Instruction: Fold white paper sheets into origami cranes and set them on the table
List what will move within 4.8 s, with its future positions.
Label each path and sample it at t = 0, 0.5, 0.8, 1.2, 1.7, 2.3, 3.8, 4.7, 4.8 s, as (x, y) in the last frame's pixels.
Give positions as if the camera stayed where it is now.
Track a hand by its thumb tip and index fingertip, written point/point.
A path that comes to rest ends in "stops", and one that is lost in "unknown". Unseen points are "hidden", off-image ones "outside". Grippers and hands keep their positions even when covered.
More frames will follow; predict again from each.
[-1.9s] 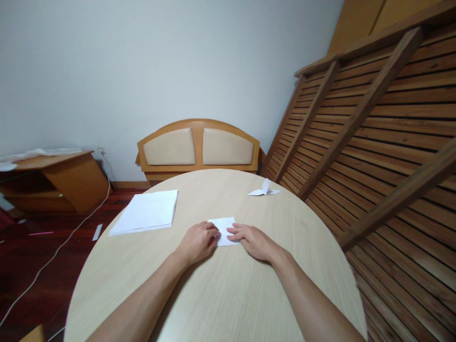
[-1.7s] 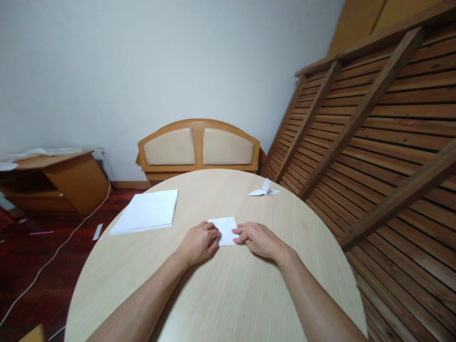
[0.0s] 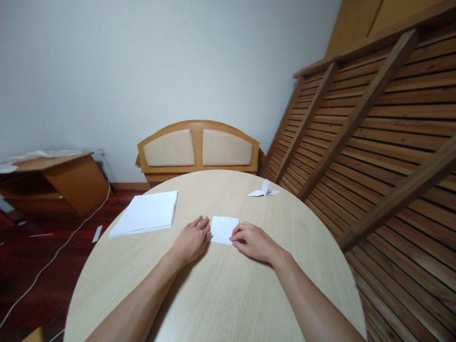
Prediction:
folded white origami paper: (224, 230) (227, 232) (233, 237) (234, 237) (231, 236) stops
left hand: (211, 232)/(212, 230) (222, 246)/(229, 235) (225, 252)/(234, 241) (225, 248)/(229, 243) (226, 245)/(223, 237) (228, 254)/(226, 233) (225, 257)/(235, 235) (226, 246)/(231, 232) (226, 246)/(231, 232)
right hand: (234, 242)/(229, 242) (234, 234)/(230, 222) (236, 232)/(234, 215) (239, 229)/(234, 219) (245, 229)/(233, 225) (240, 231)/(228, 223) (233, 231)/(231, 225) (229, 243)/(230, 222) (228, 245)/(229, 223)

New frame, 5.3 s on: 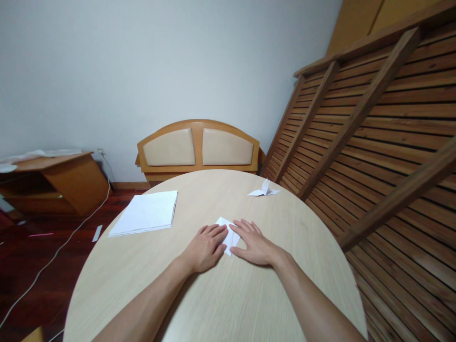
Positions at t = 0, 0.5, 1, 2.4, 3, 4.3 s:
left hand: (225, 246)/(230, 232) (226, 247)/(231, 231) (225, 247)/(231, 232) (223, 247)/(228, 232) (225, 247)/(228, 232) (213, 238)/(223, 231)
right hand: (230, 250)/(229, 226) (229, 253)/(227, 226) (228, 246)/(228, 226) (230, 229)/(232, 222) stops

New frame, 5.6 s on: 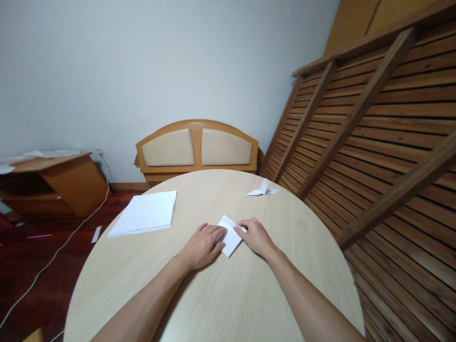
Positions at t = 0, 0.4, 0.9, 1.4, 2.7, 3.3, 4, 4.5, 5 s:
left hand: (224, 244)/(228, 232) (223, 256)/(224, 233) (223, 244)/(224, 234) (217, 234)/(222, 226) (219, 243)/(229, 239) (220, 248)/(231, 243) (221, 246)/(225, 235) (221, 240)/(226, 229) (220, 240)/(225, 229)
right hand: (235, 227)/(235, 229) (231, 236)/(223, 229) (230, 248)/(225, 240) (230, 233)/(229, 234) (236, 226)/(235, 225) (236, 232)/(227, 220) (229, 241)/(218, 231) (226, 243)/(220, 226) (217, 251)/(226, 226)

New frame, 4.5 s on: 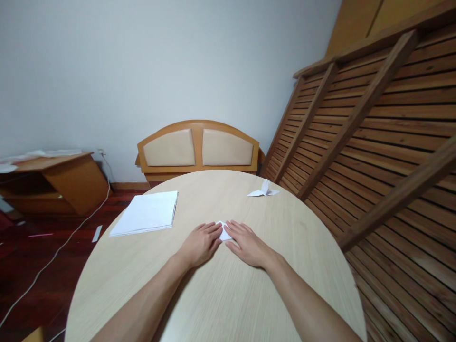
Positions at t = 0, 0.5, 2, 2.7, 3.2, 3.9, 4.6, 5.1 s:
folded white origami paper: (224, 233) (224, 232) (226, 235) (223, 231) (223, 231) (223, 229) (223, 224) (221, 228)
left hand: (221, 241)/(227, 229) (220, 240)/(225, 229) (219, 241)/(228, 229) (216, 238)/(225, 227) (218, 238)/(225, 230) (217, 234)/(224, 230) (215, 227)/(215, 211) (215, 225)/(211, 214)
right hand: (226, 244)/(221, 227) (218, 251)/(227, 226) (220, 248)/(231, 228) (220, 247)/(223, 226) (229, 238)/(221, 231) (235, 233)/(223, 230) (230, 227)/(227, 223) (229, 230)/(226, 226)

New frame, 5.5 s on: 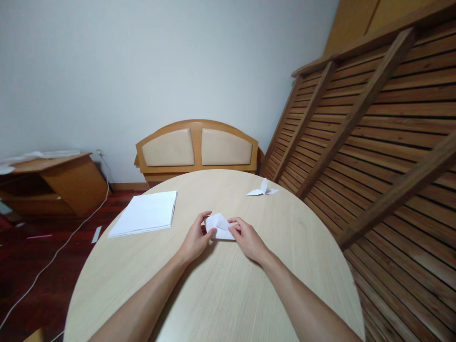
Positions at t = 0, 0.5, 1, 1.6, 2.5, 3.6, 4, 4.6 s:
folded white origami paper: (220, 227) (223, 239) (228, 242) (228, 237) (227, 238) (227, 244) stops
left hand: (216, 227)/(212, 213) (214, 231)/(218, 216) (222, 251)/(227, 232) (218, 245)/(223, 242) (218, 242)/(222, 237) (218, 228)/(217, 234) (217, 225)/(220, 228) (219, 230)/(221, 228)
right hand: (229, 227)/(225, 224) (230, 235)/(222, 220) (238, 236)/(228, 226) (237, 244)/(231, 232) (237, 229)/(235, 234) (233, 227)/(235, 233) stops

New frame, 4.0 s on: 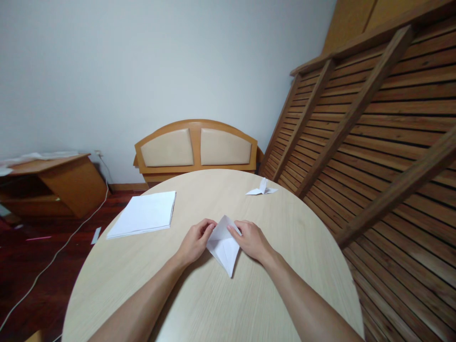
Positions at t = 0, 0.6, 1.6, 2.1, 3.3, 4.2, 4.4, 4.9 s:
folded white origami paper: (224, 245) (226, 245) (221, 249) (224, 251) (223, 244) (218, 231) stops
left hand: (216, 225)/(219, 228) (218, 229)/(220, 228) (215, 230)/(215, 231) (217, 233)/(222, 229) (217, 237)/(223, 228) (212, 234)/(211, 218) (195, 228)/(197, 215) (194, 225)/(198, 225)
right hand: (229, 226)/(234, 236) (230, 226)/(234, 235) (227, 232)/(223, 233) (228, 233)/(223, 229) (224, 238)/(219, 235) (227, 239)/(216, 233) (231, 237)/(218, 233) (233, 235)/(222, 231)

